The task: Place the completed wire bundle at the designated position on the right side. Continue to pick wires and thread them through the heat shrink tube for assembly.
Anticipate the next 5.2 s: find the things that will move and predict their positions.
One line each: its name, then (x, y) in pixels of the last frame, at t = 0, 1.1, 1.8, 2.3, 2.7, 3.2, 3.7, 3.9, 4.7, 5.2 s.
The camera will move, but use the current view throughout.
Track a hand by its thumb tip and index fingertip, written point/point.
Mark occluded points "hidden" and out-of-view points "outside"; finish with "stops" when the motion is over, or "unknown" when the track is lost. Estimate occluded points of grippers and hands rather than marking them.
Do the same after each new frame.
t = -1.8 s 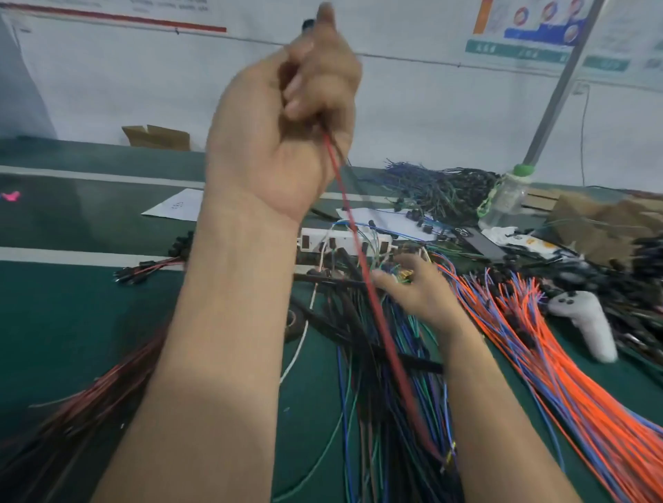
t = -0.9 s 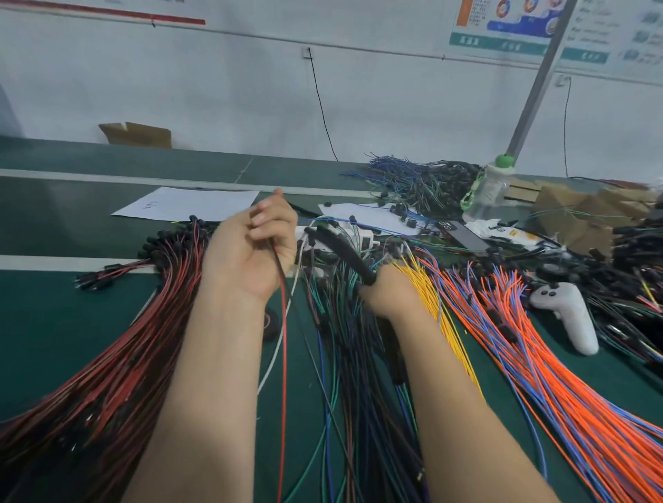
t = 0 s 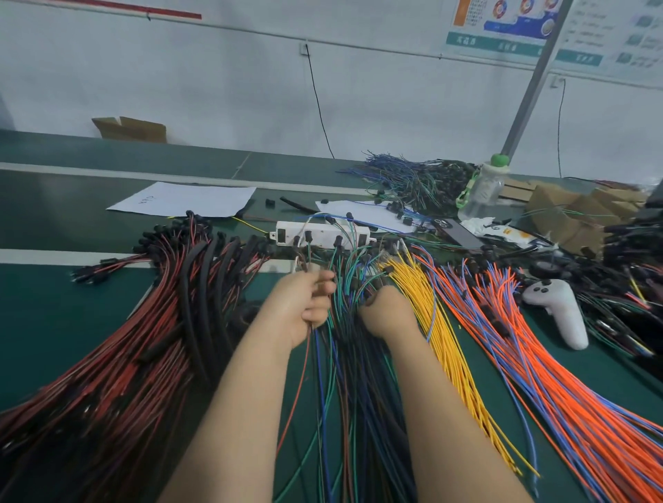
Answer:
multicolored wire bundle with black connectors: (309, 337) (318, 330) (336, 294) (344, 283) (347, 278) (339, 208) (367, 219) (466, 188) (353, 350) (352, 356)
left hand: (319, 276)/(331, 276) (339, 273)/(346, 279) (340, 243)/(346, 249) (342, 253)/(344, 257) (354, 249)/(360, 256) (351, 145)/(382, 147) (378, 160)/(378, 182) (465, 99)/(470, 128) (357, 320)/(360, 330) (356, 318)/(356, 327)
right hand: (364, 307)/(368, 314) (389, 274)/(386, 277) (369, 237)/(369, 239) (372, 229)/(363, 223) (378, 221)/(368, 214) (430, 119)/(427, 104) (398, 155)/(393, 165) (492, 62)/(465, 42) (362, 306)/(362, 320) (366, 308)/(370, 307)

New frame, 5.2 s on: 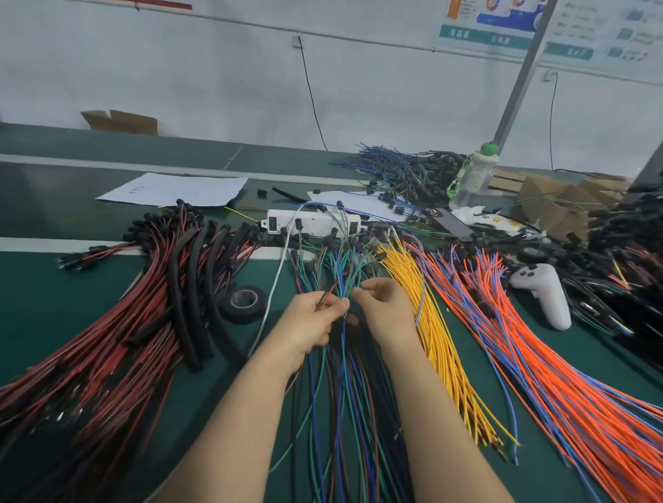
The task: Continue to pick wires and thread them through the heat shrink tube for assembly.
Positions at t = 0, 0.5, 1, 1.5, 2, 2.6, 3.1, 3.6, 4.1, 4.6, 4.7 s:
multicolored wire bundle with black connectors: (341, 337) (340, 338) (341, 337) (344, 339) (341, 340) (341, 332) (309, 288) (349, 308) (353, 239) (380, 308) (375, 307)
left hand: (345, 301)/(345, 309) (343, 296)/(340, 305) (352, 304)/(348, 315) (347, 300)/(348, 307) (359, 306)/(345, 319) (352, 272)/(345, 299) (303, 170)/(316, 172) (355, 241)/(369, 245) (357, 120)/(356, 108) (386, 239)/(402, 244) (375, 238)/(392, 241)
right hand: (355, 291)/(359, 290) (356, 283)/(359, 296) (350, 286)/(355, 311) (355, 285)/(359, 299) (351, 280)/(348, 296) (342, 292)/(337, 285) (409, 296)/(417, 290) (408, 241)/(407, 247) (461, 279)/(467, 280) (412, 247)/(408, 243) (393, 256)/(385, 252)

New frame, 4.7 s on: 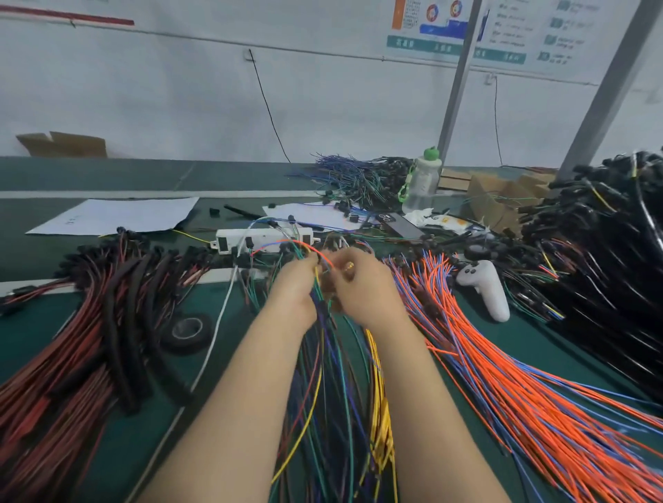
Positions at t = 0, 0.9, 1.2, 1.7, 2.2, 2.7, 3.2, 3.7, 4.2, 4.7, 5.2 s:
multicolored wire bundle with black connectors: (322, 322) (264, 300) (262, 306) (222, 339) (215, 336) (284, 319) (324, 275) (370, 280) (364, 304) (371, 301) (394, 283)
left hand: (317, 253)/(333, 254) (260, 214)/(280, 224) (261, 233)/(272, 238) (248, 254)/(240, 264) (229, 244)/(233, 260) (287, 225)/(300, 238) (332, 230)/(348, 272) (330, 289)/(333, 326) (300, 305)/(314, 325) (284, 292)/(307, 293) (316, 289)/(316, 296)
right hand: (334, 269)/(327, 266) (273, 239)/(262, 251) (286, 243)/(275, 254) (357, 240)/(347, 244) (336, 249)/(329, 254) (287, 262)/(280, 277) (376, 180)/(362, 207) (416, 225)/(401, 243) (382, 264)/(361, 285) (346, 267)/(327, 291) (381, 247)/(358, 264)

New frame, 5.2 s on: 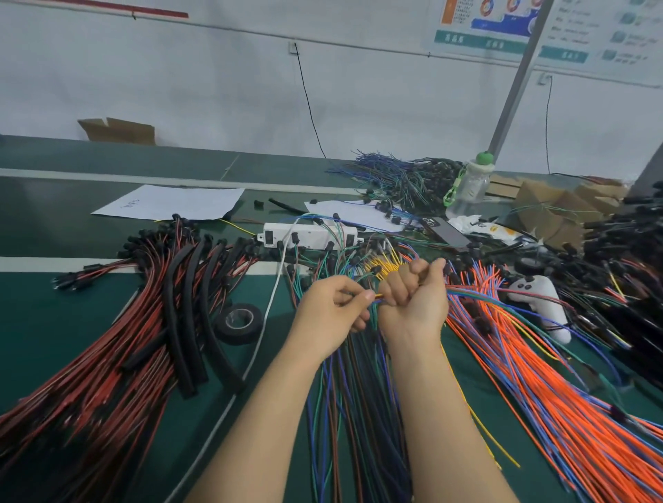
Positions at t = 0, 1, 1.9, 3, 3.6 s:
multicolored wire bundle with black connectors: (454, 294) (482, 224) (449, 306) (473, 328) (472, 338)
long black heat shrink tube: (289, 206) (334, 199) (292, 276) (378, 257) (363, 250)
left hand: (369, 292)/(371, 300) (365, 188)/(370, 189) (349, 291)/(350, 299) (383, 319)/(384, 330) (386, 315)/(386, 320)
right hand: (439, 255)/(416, 271) (474, 204)/(457, 204) (374, 292)/(377, 302) (439, 285)/(422, 301) (438, 290)/(427, 305)

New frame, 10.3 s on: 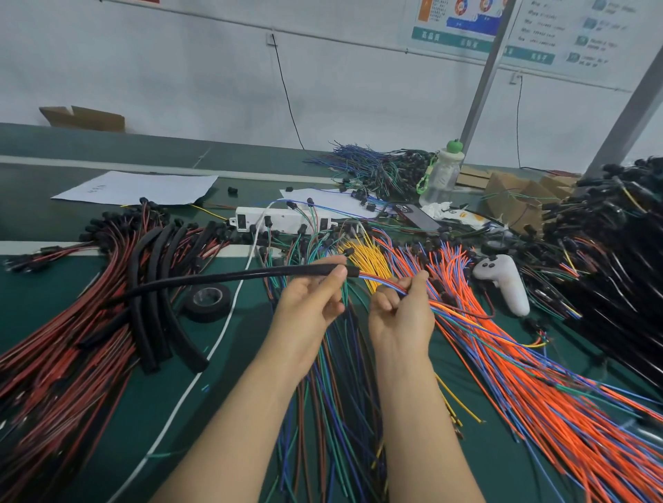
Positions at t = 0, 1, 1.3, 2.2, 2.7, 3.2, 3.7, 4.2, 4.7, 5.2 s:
multicolored wire bundle with black connectors: (440, 307) (438, 312) (433, 306) (420, 298) (408, 299) (395, 299) (387, 298) (389, 302) (378, 290) (381, 285)
long black heat shrink tube: (230, 276) (236, 294) (231, 292) (239, 284) (215, 273) (217, 270) (211, 273) (243, 287) (219, 277) (220, 253)
left hand: (345, 270)/(348, 258) (338, 278)/(352, 277) (339, 275)/(354, 276) (339, 276)/(353, 274) (323, 268)/(337, 270) (334, 270)/(351, 275) (315, 266)/(333, 271) (351, 285)/(366, 288) (322, 267)/(340, 270) (308, 264)/(315, 239)
right hand: (406, 267)/(416, 279) (435, 271)/(418, 292) (427, 268)/(396, 280) (412, 262)/(385, 277) (414, 270)/(396, 289) (414, 273)/(394, 292) (419, 272)/(400, 293) (422, 276)/(396, 296) (415, 270)/(405, 284) (421, 276)/(407, 288)

